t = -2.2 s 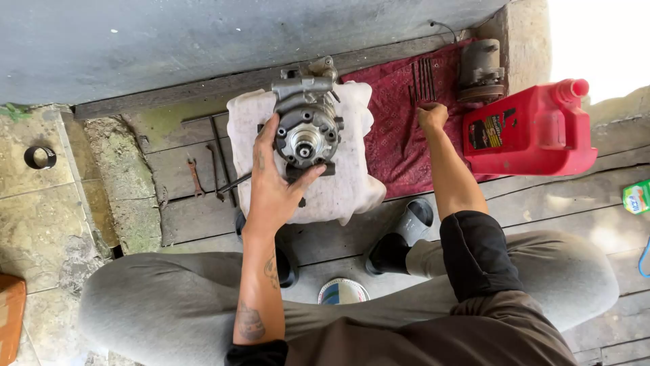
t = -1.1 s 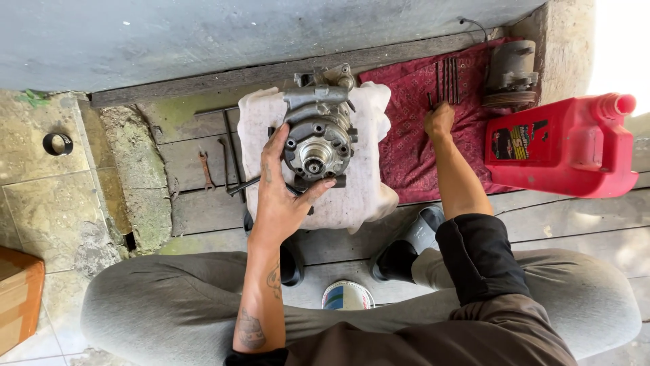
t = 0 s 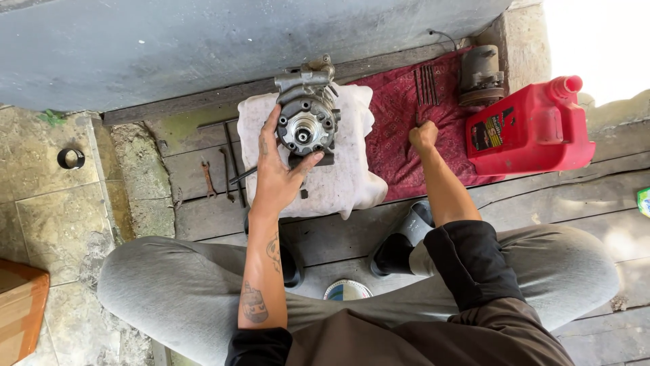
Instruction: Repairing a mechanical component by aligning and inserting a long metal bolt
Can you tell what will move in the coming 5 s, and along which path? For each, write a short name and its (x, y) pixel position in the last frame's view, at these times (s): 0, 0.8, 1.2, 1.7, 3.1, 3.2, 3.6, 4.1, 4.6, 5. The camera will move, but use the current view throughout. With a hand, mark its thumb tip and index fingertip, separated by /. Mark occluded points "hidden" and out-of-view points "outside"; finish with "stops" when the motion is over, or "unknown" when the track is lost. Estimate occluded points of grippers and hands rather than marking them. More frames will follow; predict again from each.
long dark metal bolt: (419, 119) (414, 126) (416, 126) (412, 125) (406, 93) (405, 93) (407, 97) (383, 24) (282, 145) (268, 156)
left hand: (325, 155)/(279, 107) (322, 152)/(274, 104) (321, 149)/(274, 100) (321, 148)/(276, 100) (315, 144)/(269, 97) (313, 147)/(268, 99) (317, 153)/(269, 106) (305, 162)/(263, 116) (271, 175)/(246, 151) (252, 170)/(244, 165)
right hand: (417, 131)/(417, 126) (412, 136)/(416, 132) (414, 136)/(417, 133) (415, 126)/(416, 122) (411, 108)/(425, 95) (406, 111)/(417, 104) (407, 111)/(411, 112) (382, 55)/(385, 48) (310, 126)/(305, 125) (296, 148)/(288, 143)

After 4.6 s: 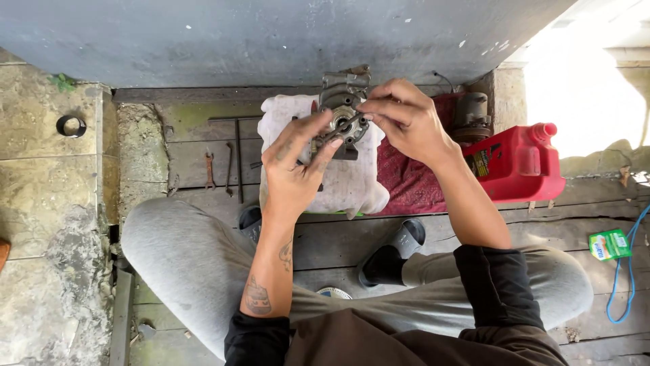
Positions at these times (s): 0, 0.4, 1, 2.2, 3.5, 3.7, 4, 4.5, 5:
long dark metal bolt: (347, 118) (335, 125) (301, 113) (301, 92) (274, 100) (273, 99) (274, 89) (312, 113) (324, 119)
left hand: (340, 139)/(330, 110) (329, 130)/(325, 123) (296, 121)/(283, 115) (281, 102)/(271, 97) (252, 111)/(241, 110) (251, 112)/(238, 107) (252, 108)/(235, 95) (289, 128)/(277, 122) (299, 134)/(288, 129)
right hand: (366, 110)/(362, 108) (351, 127)/(346, 121) (395, 90)/(399, 93) (447, 128)/(449, 124) (445, 128)/(446, 123) (439, 110)/(443, 107) (448, 42)/(454, 27) (379, 105)/(393, 82) (376, 104)/(380, 92)

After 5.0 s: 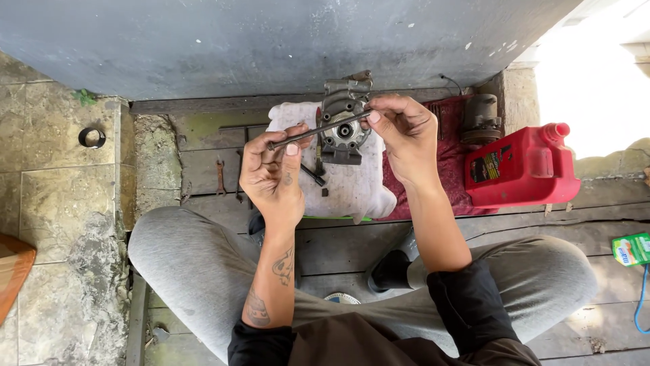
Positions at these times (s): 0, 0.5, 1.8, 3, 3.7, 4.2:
long dark metal bolt: (319, 129) (309, 123) (332, 122) (338, 135) (333, 138) (338, 142)
small metal washer: (368, 113) (362, 112) (353, 124) (339, 133) hidden hidden
left hand: (293, 144)/(283, 139) (278, 136)/(265, 125) (311, 125)/(304, 103) (330, 140)/(328, 126) (333, 139)/(335, 129) (340, 146)/(344, 130)
right hand: (371, 114)/(374, 103) (369, 117)/(369, 100) (357, 133)/(353, 119) (344, 134)/(346, 125) (346, 148)/(340, 137) (340, 144)/(349, 137)

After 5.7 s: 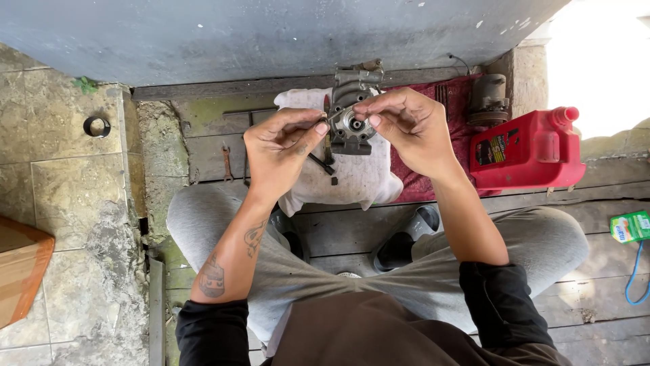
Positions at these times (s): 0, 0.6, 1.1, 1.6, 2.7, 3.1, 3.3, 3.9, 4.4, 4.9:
long dark metal bolt: (340, 112) (334, 113) (327, 120) (330, 128) (338, 111) (339, 109) (338, 110) hidden hidden hidden
black Y-shaped socket wrench: (312, 157) (312, 157) (312, 157) (312, 157) (312, 157) (312, 157) (312, 157) (300, 149) (286, 148) (280, 107)
left hand: (323, 128)/(316, 117) (323, 126)/(318, 115) (322, 123)/(324, 116) (327, 129)/(332, 126) (335, 114)/(337, 106) (335, 113)/(337, 107) (335, 112)/(336, 103) (287, 148)/(297, 131) (278, 147)/(290, 145) (290, 109)/(278, 90)
right hand: (371, 118)/(371, 110) (378, 110)/(378, 103) (377, 108)/(367, 83) (373, 114)/(361, 89) stops

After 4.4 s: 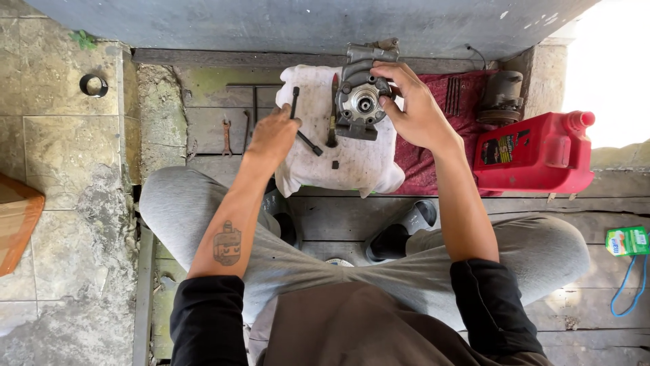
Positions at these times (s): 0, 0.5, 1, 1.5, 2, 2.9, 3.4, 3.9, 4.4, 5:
black Y-shaped socket wrench: (292, 127) (296, 70) (315, 78) (344, 90) (353, 94) (353, 110) (346, 101) (353, 103) (358, 108) (347, 104)
left hand: (283, 127)/(296, 126) (301, 86)/(289, 63) (316, 91)/(314, 79) (332, 108)/(345, 98) (337, 114)/(352, 103) (329, 104)/(296, 71) (336, 101)/(316, 68) (356, 123)/(353, 92) (354, 124)/(344, 109) (344, 112)/(338, 93)
right hand: (386, 102)/(373, 72) (388, 103)/(376, 73) (359, 104)/(355, 86) (348, 100)/(342, 87) (349, 107)/(345, 90) (351, 101)/(349, 92) (351, 105)/(351, 95) (346, 101)/(346, 96) (346, 103)/(344, 90) (348, 104)/(345, 84)

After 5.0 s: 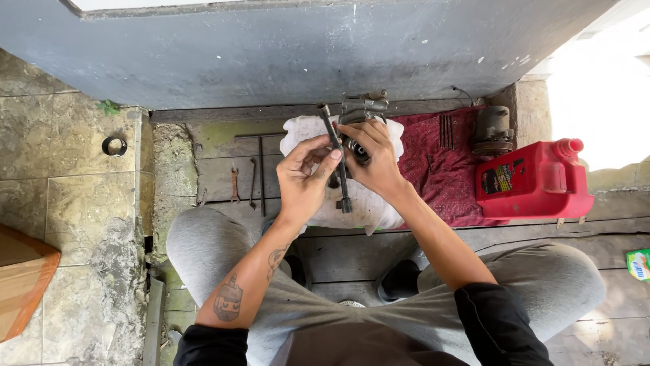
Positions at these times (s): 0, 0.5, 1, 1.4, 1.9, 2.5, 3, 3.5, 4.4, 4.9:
black Y-shaped socket wrench: (337, 150) (341, 149) (338, 156) (336, 155) (341, 156) (334, 151) (341, 154) (340, 150) (340, 153) (363, 128)
left hand: (339, 154)/(331, 138) (333, 172)/(334, 139) (319, 151)/(316, 132) (336, 154)/(328, 124) (338, 183)/(336, 140) (307, 150)/(295, 130) (360, 179)/(323, 112) (327, 181)/(342, 142) (329, 138)/(294, 99) (353, 144)/(371, 100)
right hand: (342, 146)/(338, 129) (344, 143)/(341, 134) (344, 146)/(339, 134) (344, 145)/(341, 135) (341, 140)/(345, 136) (394, 151)/(382, 140) (376, 150)/(371, 112) stops

